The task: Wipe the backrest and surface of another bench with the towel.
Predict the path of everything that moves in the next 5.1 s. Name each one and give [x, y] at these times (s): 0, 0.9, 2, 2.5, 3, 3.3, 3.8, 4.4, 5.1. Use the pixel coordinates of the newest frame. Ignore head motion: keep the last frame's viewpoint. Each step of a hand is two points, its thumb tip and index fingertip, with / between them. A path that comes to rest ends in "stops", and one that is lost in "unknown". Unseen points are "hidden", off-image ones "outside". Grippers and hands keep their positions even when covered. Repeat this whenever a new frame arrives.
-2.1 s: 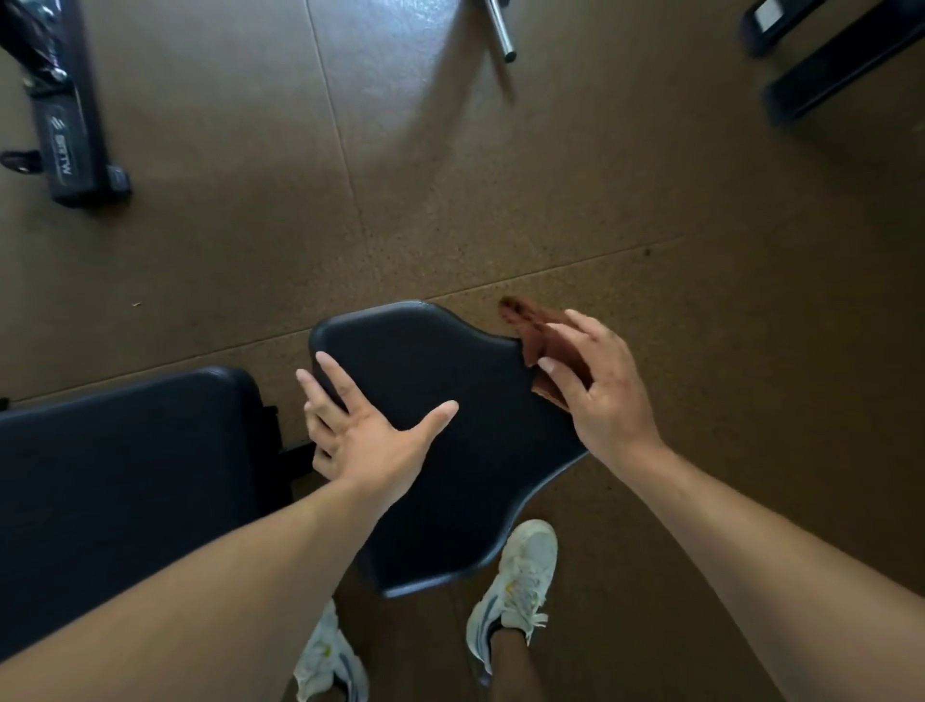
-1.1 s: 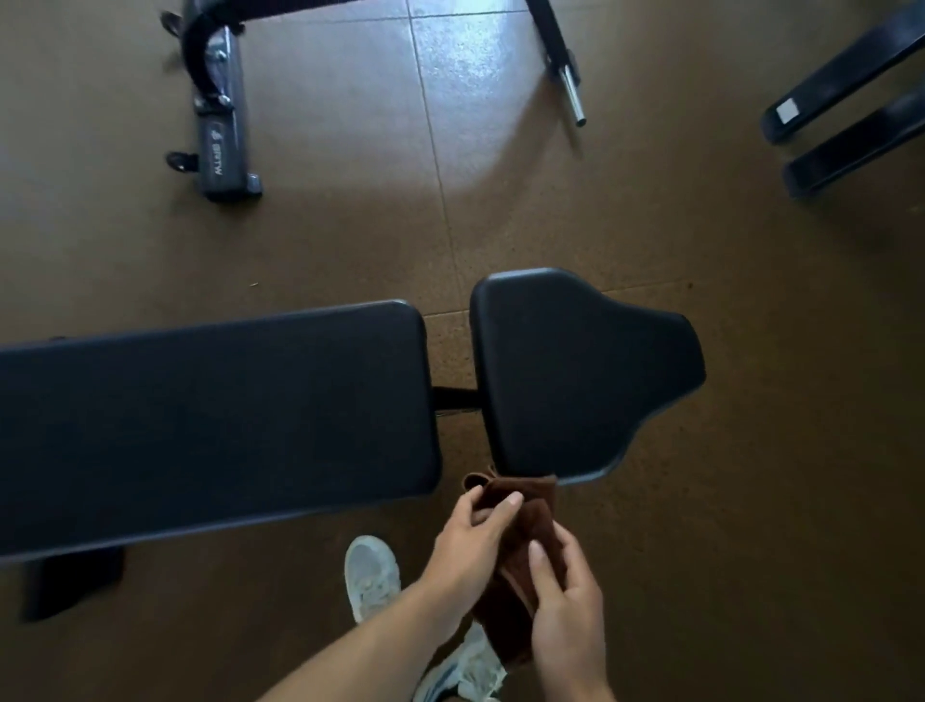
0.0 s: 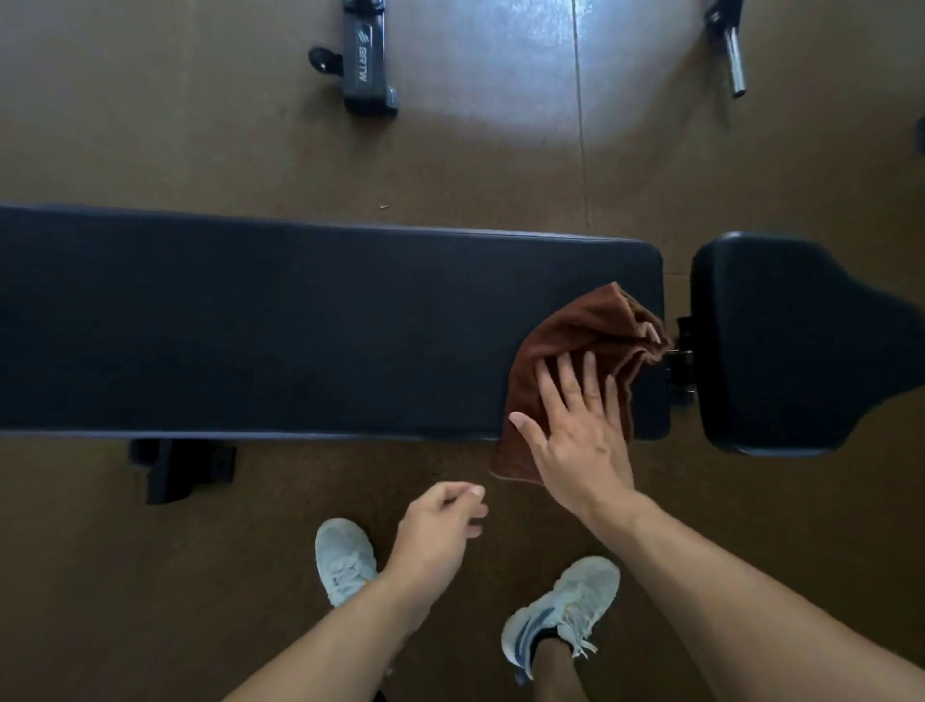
brown towel: [578, 369] [564, 311] [579, 274] [498, 273] [419, 272] [565, 284] [614, 326] [582, 261] [308, 265]
left hand: [476, 488]/[481, 485] [493, 398]/[494, 331] [538, 391]/[510, 283] unknown
right hand: [517, 410]/[544, 355] [552, 330]/[563, 292] [556, 249]/[569, 229] unknown

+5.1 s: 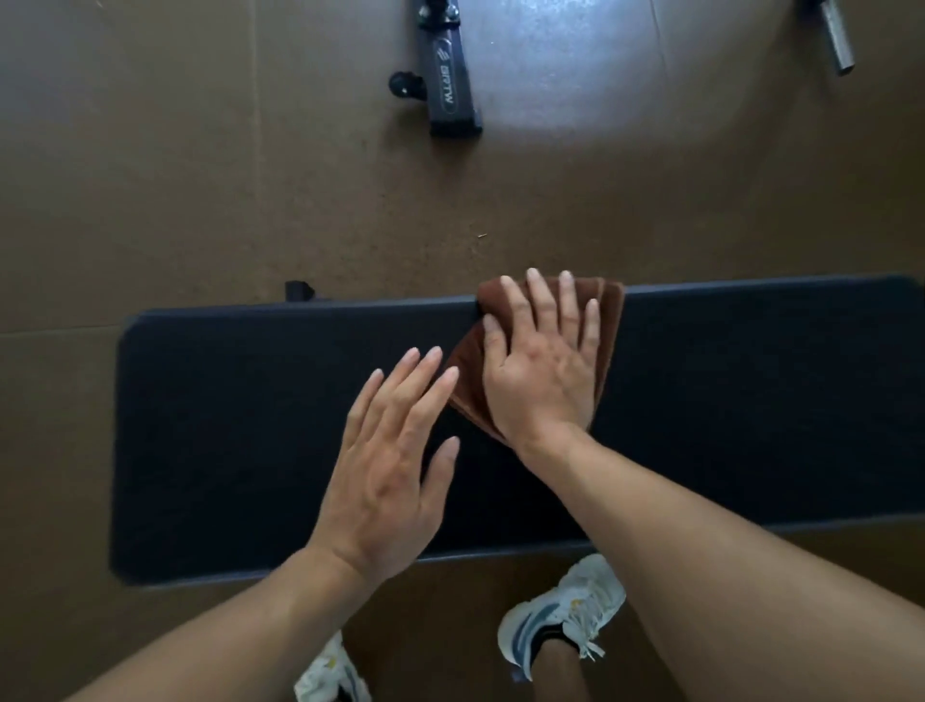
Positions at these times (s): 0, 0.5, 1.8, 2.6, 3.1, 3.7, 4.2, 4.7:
brown towel: [532, 347] [315, 392] [146, 491] [410, 447] [210, 432] [580, 398] [858, 368] [872, 478]
left hand: [450, 437]/[450, 367] [172, 503]/[168, 423] [3, 570]/outside [43, 636]/[37, 558] [99, 613]/[108, 532] [499, 526]/[478, 448] [713, 448]/[683, 360] [727, 457]/[705, 368]
right hand: [495, 318]/[510, 277] [297, 443]/[297, 384] [131, 600]/[84, 545] [330, 473]/[394, 420] [170, 539]/[165, 472] [564, 460]/[572, 400] [841, 390]/[855, 347] [833, 486]/[881, 469]

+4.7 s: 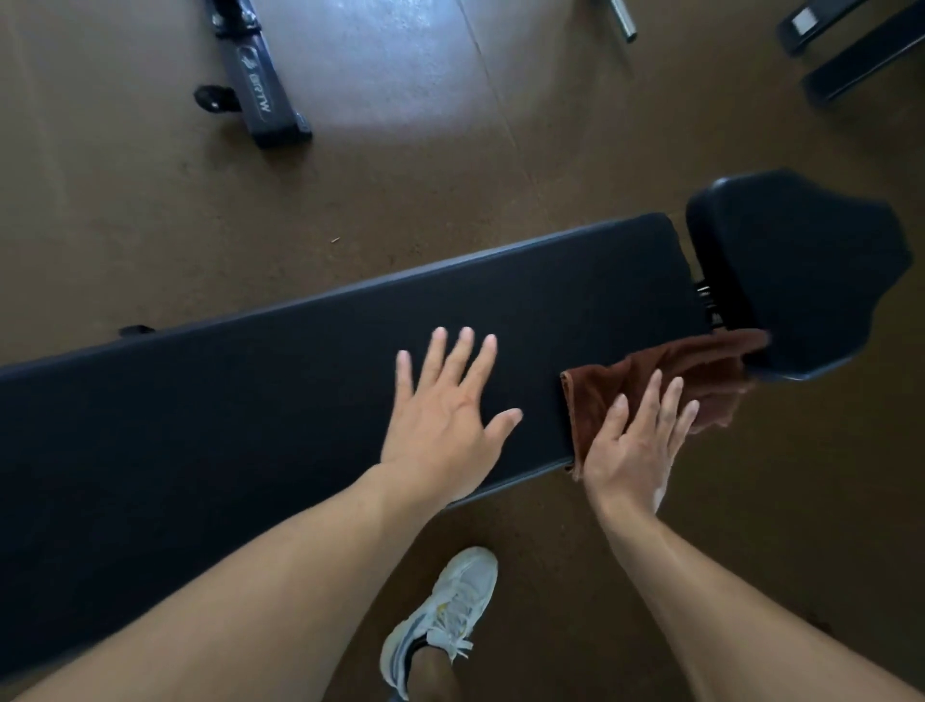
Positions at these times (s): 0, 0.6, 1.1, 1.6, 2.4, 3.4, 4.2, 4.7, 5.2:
brown towel: [653, 385] [58, 467] outside [140, 357] [598, 258] [479, 424] outside outside hidden
left hand: [516, 400]/[489, 326] outside outside [93, 462]/[72, 389] [559, 352]/[517, 280] [184, 520]/[171, 443] outside outside unknown
right hand: [625, 401]/[662, 376] outside outside [138, 324]/[175, 323] [614, 233]/[616, 202] [393, 498]/[457, 443] outside outside unknown

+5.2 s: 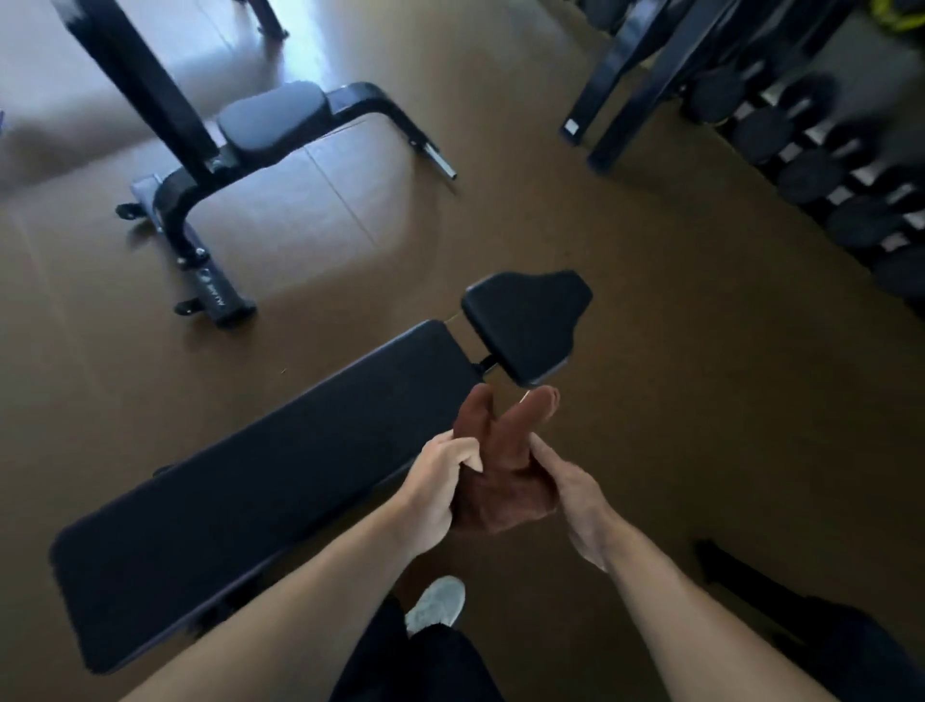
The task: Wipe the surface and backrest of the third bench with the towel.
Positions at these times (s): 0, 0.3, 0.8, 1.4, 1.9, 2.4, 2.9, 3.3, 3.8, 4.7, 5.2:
brown towel: [503, 463] [568, 381] [625, 213] [755, 141] [733, 69] [597, 16] outside outside [283, 78] [268, 127] [237, 113]
left hand: [476, 469]/[506, 451] [556, 341]/[564, 349] [604, 187]/[602, 197] [736, 112]/[725, 135] [723, 56]/[720, 74] outside/[577, 24] outside/[404, 11] outside/[272, 6] [281, 93]/[275, 98] [244, 107]/[242, 107] [238, 109]/[233, 104]
right hand: [525, 435]/[499, 448] [590, 352]/[579, 356] [638, 189]/[631, 193] [754, 119]/[750, 139] [729, 39]/[725, 50] outside/[592, 22] outside outside [298, 71]/[296, 65] [269, 138]/[258, 135] [236, 116]/[230, 108]

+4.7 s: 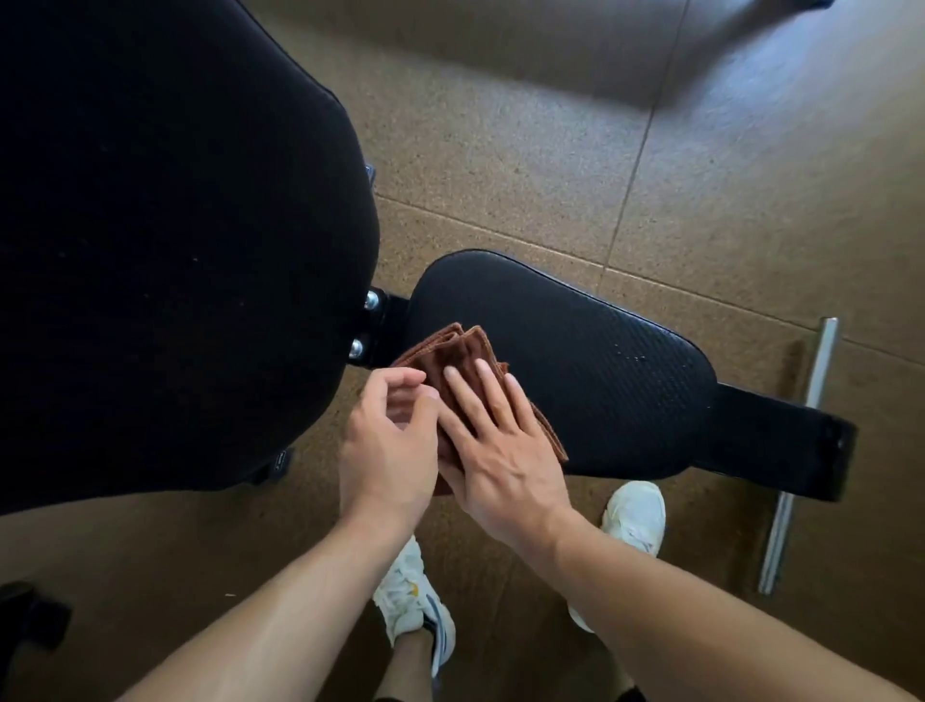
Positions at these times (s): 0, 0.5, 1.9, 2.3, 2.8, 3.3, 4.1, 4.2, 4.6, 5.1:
brown towel: [470, 398] [456, 287] [589, 409] [663, 354] [619, 315] [452, 282] [695, 423] [693, 421] [696, 395] [626, 454]
left hand: [429, 384]/[427, 373] [410, 374]/[414, 351] [523, 390]/[496, 341] [581, 391]/[477, 281] [572, 413]/[470, 285] [470, 430]/[396, 354] [559, 427]/[526, 331] [590, 423]/[529, 306] [598, 433]/[533, 309] [663, 361]/[655, 247]
right hand: [433, 450]/[435, 390] [436, 306]/[459, 253] [579, 447]/[576, 400] [664, 352]/[679, 327] [619, 282]/[634, 312] [384, 308]/[399, 294] [683, 443]/[712, 399] [681, 436]/[719, 393] [699, 402]/[722, 360] [645, 415]/[638, 387]

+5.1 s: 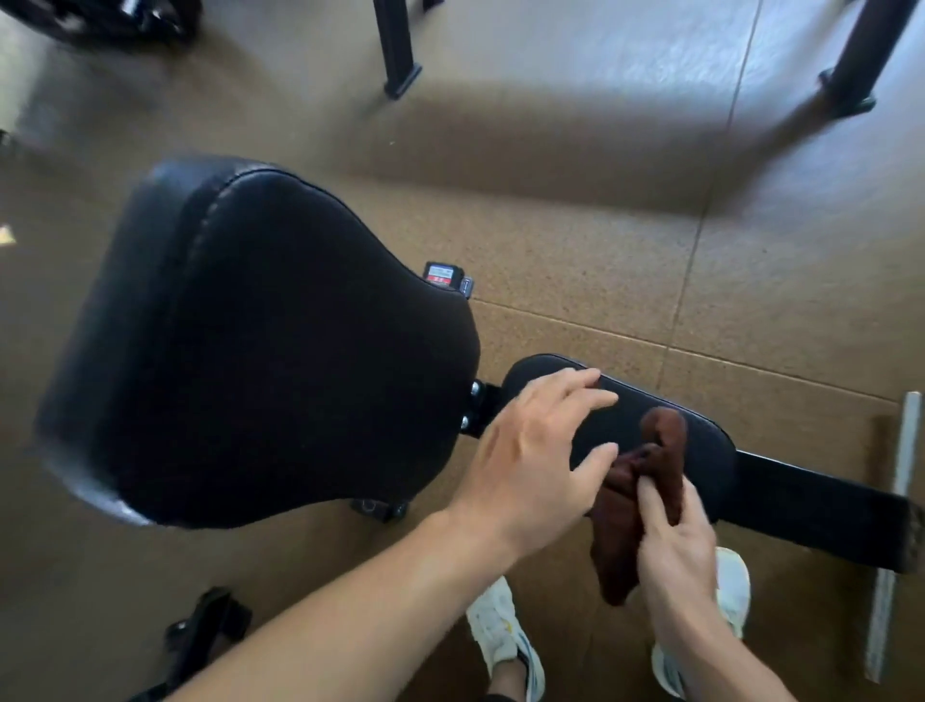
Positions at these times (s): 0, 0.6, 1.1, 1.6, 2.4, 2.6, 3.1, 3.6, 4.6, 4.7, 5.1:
brown towel: [636, 499] [320, 303] [339, 283] [287, 256] [433, 263] [443, 310] [432, 253] [390, 263] [73, 415] [77, 370] [190, 138]
left hand: [613, 445]/[612, 390] [203, 131]/[261, 136] [244, 107]/[308, 160] [196, 66]/[305, 110] [285, 102]/[344, 107] [289, 116]/[344, 169] [286, 110]/[338, 166] [296, 140]/[328, 181] [292, 103]/[303, 192] [294, 93]/[303, 181] [103, 177]/[184, 193]
right hand: [647, 475]/[644, 457] [286, 224]/[372, 219] [321, 231]/[372, 228] [236, 223]/[331, 216] [428, 242]/[427, 253] [428, 280]/[442, 299] [430, 234]/[420, 255] [369, 261]/[379, 258] outside/[146, 337] [1, 320]/[154, 284] [132, 93]/[218, 126]

